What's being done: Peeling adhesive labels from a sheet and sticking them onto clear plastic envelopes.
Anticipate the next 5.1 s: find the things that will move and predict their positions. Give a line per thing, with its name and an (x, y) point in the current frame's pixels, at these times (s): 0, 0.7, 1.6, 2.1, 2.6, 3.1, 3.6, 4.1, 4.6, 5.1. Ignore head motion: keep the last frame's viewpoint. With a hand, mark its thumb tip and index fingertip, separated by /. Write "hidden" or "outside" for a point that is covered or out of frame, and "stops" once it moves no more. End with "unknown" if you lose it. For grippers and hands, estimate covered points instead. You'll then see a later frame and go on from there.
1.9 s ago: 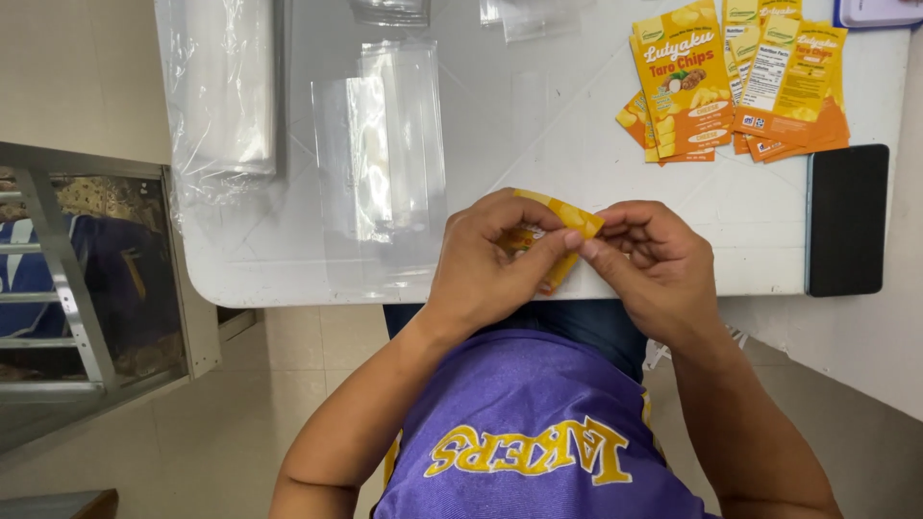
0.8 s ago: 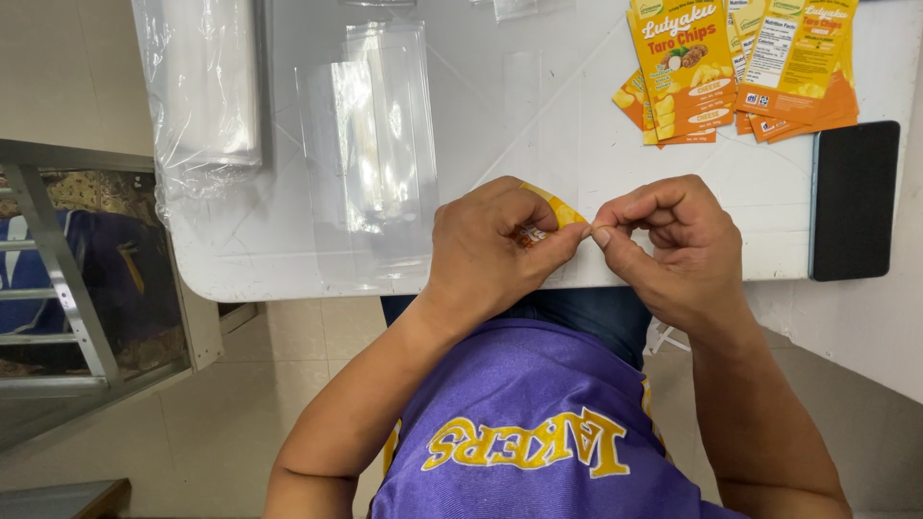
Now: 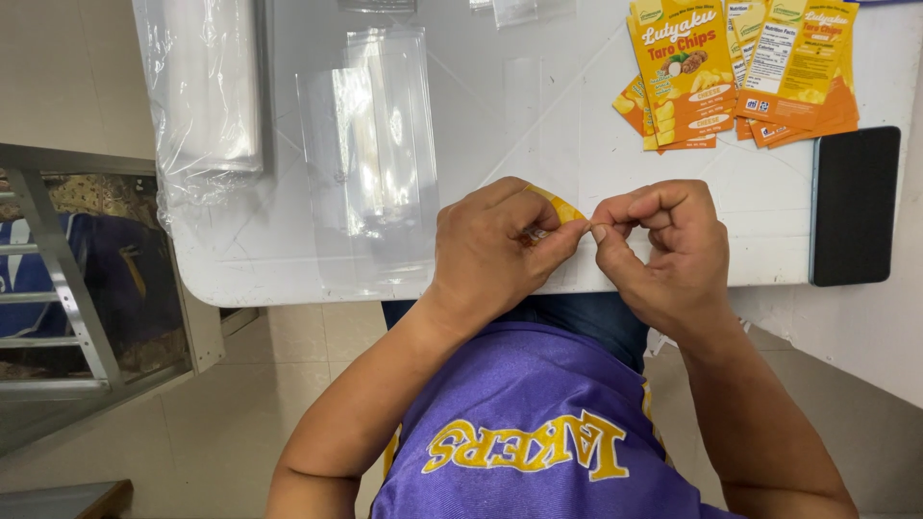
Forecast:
yellow Taro Chips label: (549, 213) (593, 128) (597, 107) (580, 204) (583, 195) (512, 153) (546, 157) stops
left hand: (583, 219)/(549, 231) (607, 197)/(612, 189) (620, 176)/(617, 190) (556, 158)/(560, 161) (578, 156)/(569, 139) (504, 164)/(457, 138) (535, 183)/(526, 145) (522, 170)/(519, 153) (532, 194)/(524, 161) (532, 197)/(526, 164)
right hand: (596, 225)/(627, 216) (638, 179)/(692, 161) (638, 179)/(693, 161) (590, 228)/(562, 187) (595, 184)/(571, 198) (550, 212)/(571, 175) (576, 178)/(589, 165) (571, 163)/(584, 170) stops

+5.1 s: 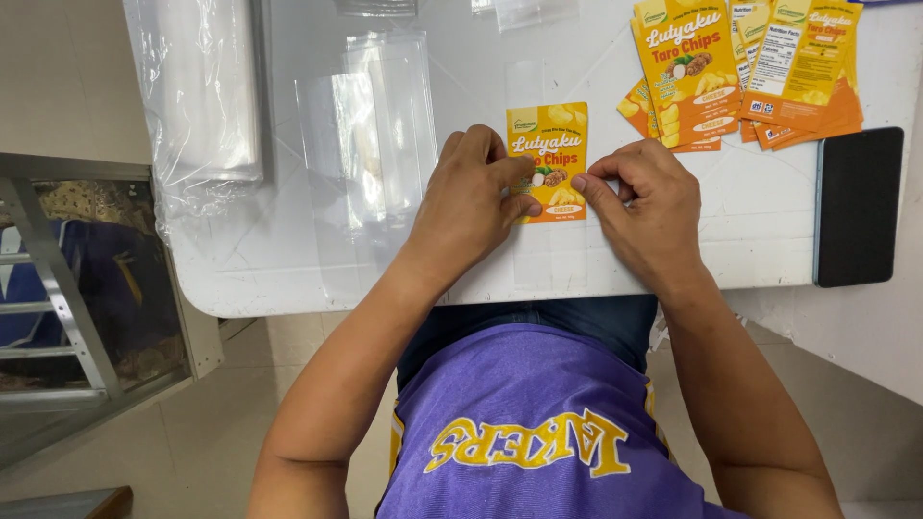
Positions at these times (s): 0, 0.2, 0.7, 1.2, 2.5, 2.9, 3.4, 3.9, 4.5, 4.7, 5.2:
yellow Taro Chips label: (548, 163) (548, 164) (548, 164) (546, 163) (545, 165) (546, 166) (552, 128) (539, 175) (552, 187) (555, 188) outside
clear plastic envelope: (547, 177) (547, 177) (547, 177) (547, 177) (547, 177) (547, 177) (547, 177) (547, 177) (547, 177) (546, 193) outside
white label backing paper: hidden hidden hidden hidden hidden hidden (564, 158) (505, 342) hidden hidden hidden
left hand: (538, 202)/(531, 169) (539, 202)/(530, 170) (538, 204)/(530, 174) (537, 204)/(531, 173) (535, 203)/(529, 174) (531, 203)/(526, 178) (543, 143)/(496, 49) (473, 341)/(471, 307) (661, 325)/(633, 314) (555, 329)/(578, 230) outside
right hand: (578, 170)/(592, 176) (580, 170)/(592, 177) (578, 171)/(593, 177) (577, 170)/(591, 176) (567, 121)/(600, 117) (580, 98)/(578, 95) (564, 134)/(549, 122) (510, 203)/(559, 124) (573, 166)/(575, 133) (614, 164)/(606, 147) (758, 210)/(758, 192)

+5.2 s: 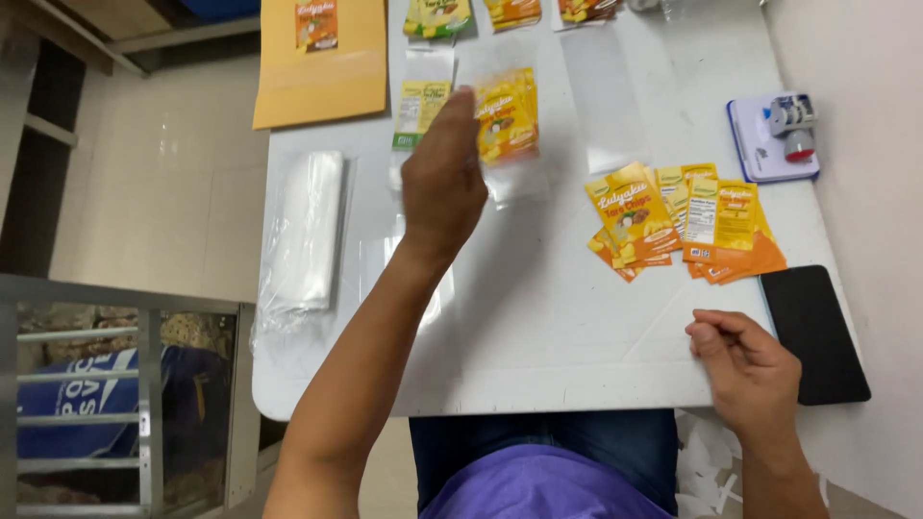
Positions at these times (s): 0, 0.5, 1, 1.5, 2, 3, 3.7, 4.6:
yellow Taro Chips label: (499, 115) (509, 110) (484, 155) (484, 155) (484, 155) (484, 155) hidden hidden
clear plastic envelope: (503, 137) (509, 130) (507, 193) stops
yellow Taro Chips label: (633, 213) (633, 213) (657, 194) (711, 232) (681, 268) (581, 315) (529, 350) (533, 354)
clear plastic envelope: (387, 296) (387, 296) (363, 336) (355, 364) (357, 340) (519, 349) (523, 299) (523, 299)
left hand: (461, 136)/(469, 96) (547, 191)/(518, 140) (432, 439)/(411, 366) (397, 497)/(381, 391) (366, 408)/(370, 377) (550, 372)/(526, 318) (547, 347)/(525, 350) (560, 353)/(537, 354)
right hand: (699, 328)/(698, 314) (663, 243)/(682, 227) (669, 202)/(691, 205) (733, 253)/(728, 244) (704, 287)/(721, 286) (602, 338)/(612, 330) (576, 351)/(584, 329) (577, 356)/(596, 341)

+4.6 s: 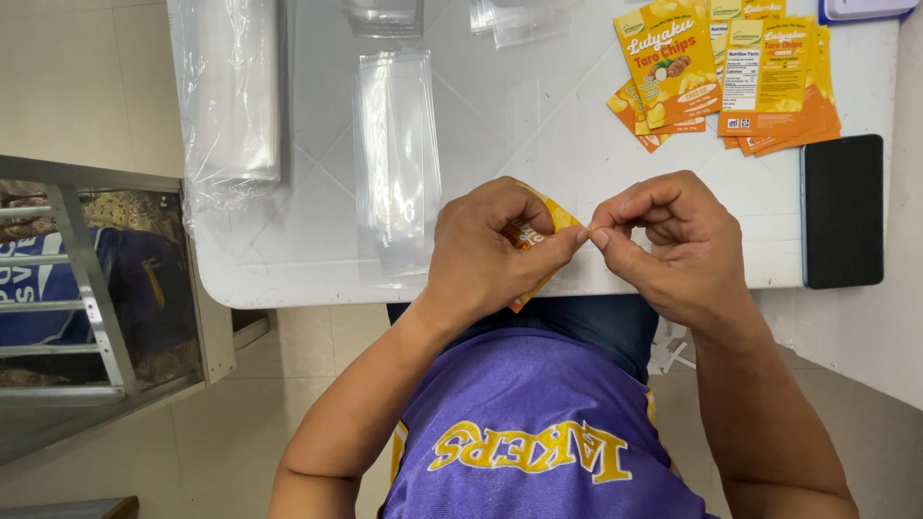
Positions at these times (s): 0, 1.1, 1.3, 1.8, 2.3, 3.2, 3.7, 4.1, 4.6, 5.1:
yellow Taro Chips label: (542, 234) (541, 226) (542, 226) (546, 216) (547, 218) (556, 170) (556, 167) (551, 167) (576, 167) (552, 166)
left hand: (578, 232)/(548, 233) (576, 225)/(546, 229) (577, 226)/(546, 230) (577, 218)/(544, 228) (579, 223)/(545, 230) (577, 215)/(585, 214) (577, 214)/(579, 219) (573, 212)/(573, 222) stops
right hand: (595, 235)/(623, 217) (594, 230)/(631, 205) (592, 231)/(627, 207) (590, 221)/(620, 207) (594, 224)/(625, 203) (598, 211)/(641, 200) (601, 206)/(623, 211) (596, 209)/(624, 217) (590, 214)/(636, 214) (595, 220)/(639, 206)

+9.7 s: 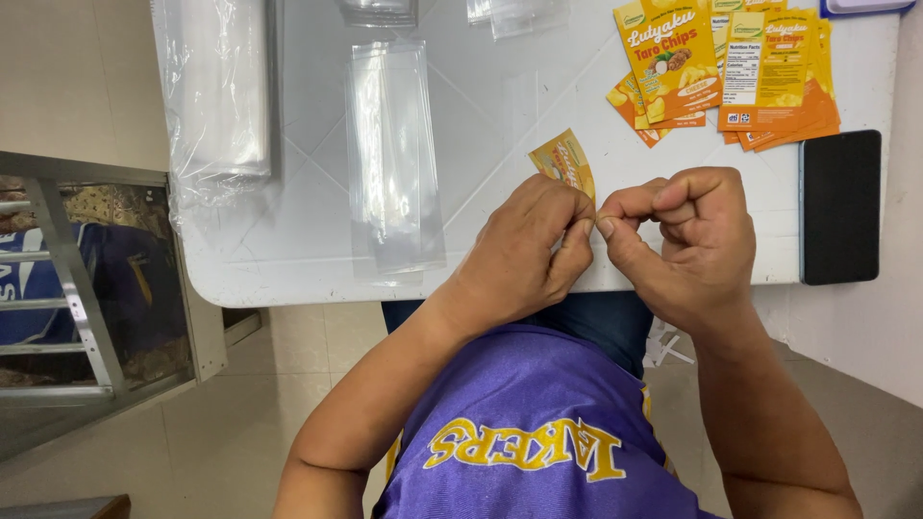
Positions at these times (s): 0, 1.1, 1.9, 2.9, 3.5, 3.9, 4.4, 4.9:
yellow Taro Chips label: (565, 166) (572, 168) (589, 160) (561, 162) (573, 160) (581, 158) (561, 162) (563, 163)

